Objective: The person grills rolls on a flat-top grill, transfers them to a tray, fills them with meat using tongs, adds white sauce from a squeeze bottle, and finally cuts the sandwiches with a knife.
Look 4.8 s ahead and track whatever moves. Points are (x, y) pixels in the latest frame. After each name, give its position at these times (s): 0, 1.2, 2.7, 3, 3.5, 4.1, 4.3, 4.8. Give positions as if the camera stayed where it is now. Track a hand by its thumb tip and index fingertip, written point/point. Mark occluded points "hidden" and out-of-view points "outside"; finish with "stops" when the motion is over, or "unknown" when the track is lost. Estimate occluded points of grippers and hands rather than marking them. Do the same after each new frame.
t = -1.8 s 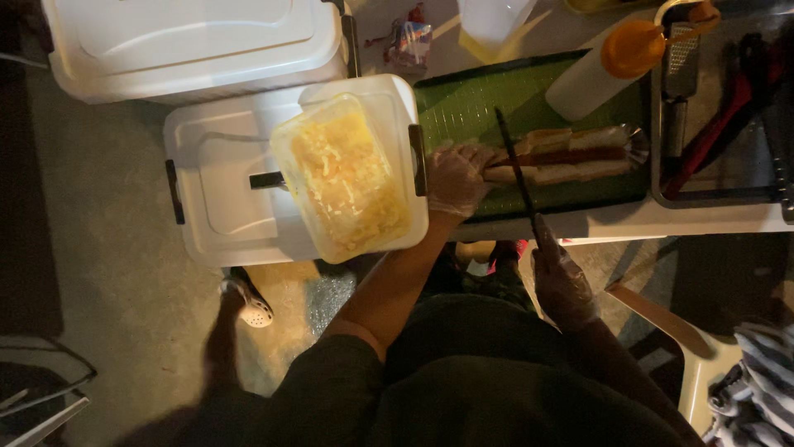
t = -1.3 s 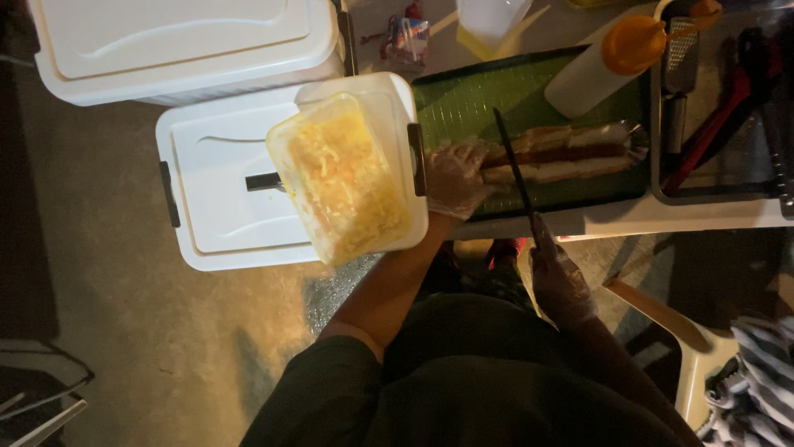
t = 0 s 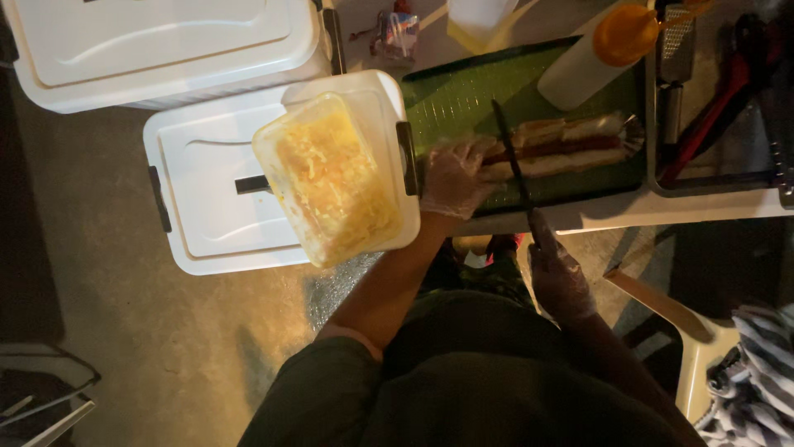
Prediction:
long dark-bladed knife: (520, 183) (517, 188) (512, 197) (512, 203) (513, 209) (521, 228) (536, 241) (594, 259)
left hand: (511, 183)/(489, 140) (505, 186)/(484, 151) (495, 171)/(486, 153) (498, 177)/(486, 152) (486, 177)/(483, 152) (486, 175)/(487, 147) (490, 174)/(485, 151) (515, 202)/(507, 169)
right hand: (535, 254)/(537, 244) (532, 257)/(538, 241) (518, 266)/(529, 230) (526, 267)/(532, 256) (528, 279)/(533, 259) (535, 302)/(546, 258) (549, 301)/(562, 248) (638, 347)/(630, 286)

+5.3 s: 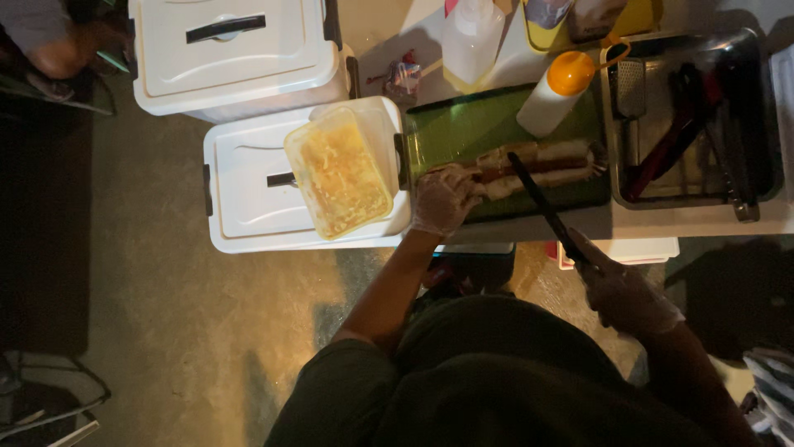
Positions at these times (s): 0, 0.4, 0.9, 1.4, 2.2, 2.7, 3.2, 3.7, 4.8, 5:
long dark-bladed knife: (551, 216) (550, 213) (566, 211) (579, 214) (535, 200) (519, 194) (493, 195) (480, 200) (467, 197) (473, 213)
left hand: (480, 203)/(478, 188) (478, 204)/(476, 194) (455, 203)/(457, 193) (434, 247)/(423, 225) (460, 213)/(432, 175) (462, 211)/(435, 169) (466, 203)/(446, 171) (459, 203)/(443, 172) (461, 199)/(448, 175) (462, 198)/(449, 177)
right hand: (598, 283)/(581, 257) (584, 273)/(575, 244) (622, 264)/(604, 236) (643, 276)/(622, 241) (594, 260)/(568, 227) (567, 245)/(551, 218) (526, 251)/(518, 220) (513, 256)/(508, 238) (481, 253)/(481, 216) (490, 272)/(485, 244)

